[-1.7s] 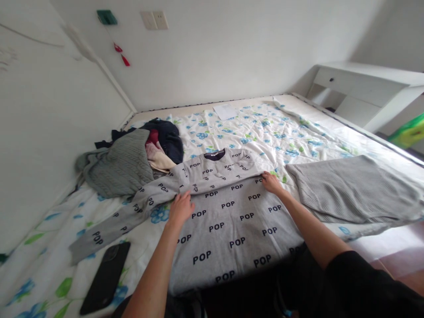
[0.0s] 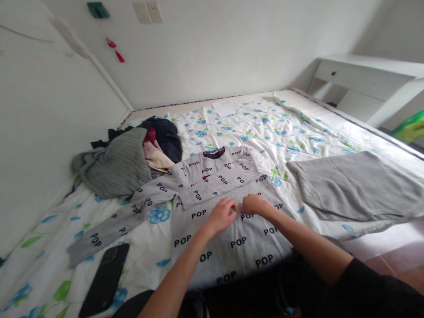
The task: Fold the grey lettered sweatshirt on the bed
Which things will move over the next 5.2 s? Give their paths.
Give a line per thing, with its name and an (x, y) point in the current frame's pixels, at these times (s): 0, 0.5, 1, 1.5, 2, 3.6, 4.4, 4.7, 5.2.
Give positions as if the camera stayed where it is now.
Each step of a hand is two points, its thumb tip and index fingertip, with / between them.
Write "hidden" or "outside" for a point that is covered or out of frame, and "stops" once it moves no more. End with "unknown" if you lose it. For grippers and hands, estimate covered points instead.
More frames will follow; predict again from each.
left hand: (229, 214)/(234, 213) (191, 192)/(187, 190) (183, 187)/(180, 182) (197, 207)/(194, 199) (198, 204)/(196, 198) (193, 193)/(189, 185) (204, 208)/(201, 192) stops
right hand: (245, 205)/(245, 204) (262, 184)/(257, 178) (261, 183)/(258, 180) (263, 178)/(263, 175) (267, 173)/(266, 172) (265, 177)/(260, 175) (262, 177)/(261, 177) (262, 174)/(263, 173) (250, 156)/(252, 158)

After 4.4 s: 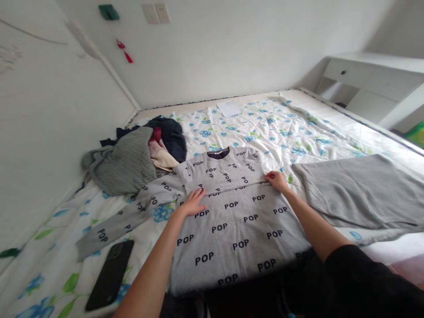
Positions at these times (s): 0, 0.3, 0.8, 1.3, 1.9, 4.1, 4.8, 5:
left hand: (208, 207)/(204, 192) (208, 209)/(205, 192) (208, 210)/(206, 193) (209, 210)/(206, 193) (209, 209)/(204, 192) (141, 179)/(138, 165) (192, 201)/(195, 190) (190, 195)/(192, 192)
right hand: (266, 178)/(266, 178) (267, 175)/(267, 174) (254, 156)/(256, 159) (259, 158)/(262, 160) (272, 179)/(271, 178) (248, 215)/(244, 207) unknown

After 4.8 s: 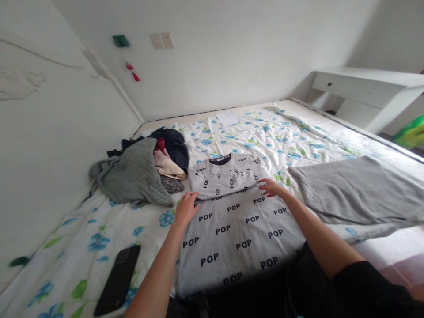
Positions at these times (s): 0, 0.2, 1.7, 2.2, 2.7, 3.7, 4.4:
left hand: (196, 205)/(199, 195) (194, 199)/(196, 197) (193, 180)/(195, 171) (185, 178)/(181, 181) (199, 191)/(199, 190) (195, 199)/(195, 202) (197, 201)/(196, 201)

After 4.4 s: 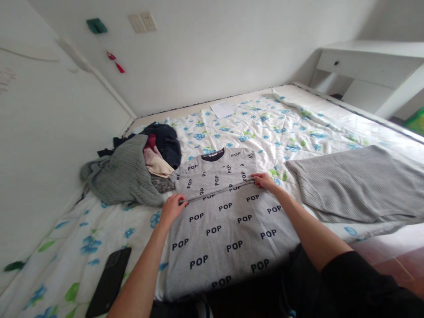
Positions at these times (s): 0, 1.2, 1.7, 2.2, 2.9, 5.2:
grey POP-lettered sweatshirt: (222, 212) (222, 212) (223, 214) (223, 222) (223, 227) (224, 213)
left hand: (187, 202)/(186, 202) (185, 202)/(178, 206) (184, 215)/(180, 219) (183, 276)/(172, 268) (178, 276)/(162, 278) (187, 185)/(188, 186)
right hand: (253, 178)/(250, 176) (258, 177)/(264, 174) (262, 184)/(267, 187) unknown

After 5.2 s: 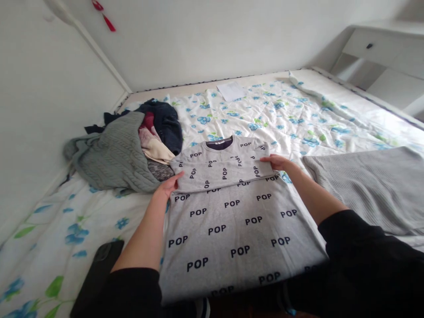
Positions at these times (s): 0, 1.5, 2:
grey POP-lettered sweatshirt: (229, 208) (239, 233) (243, 234)
left hand: (189, 174)/(190, 175) (180, 274)/(170, 259) (177, 244)/(172, 232)
right hand: (260, 161)/(259, 158) (297, 222)/(301, 215) (293, 208)/(295, 201)

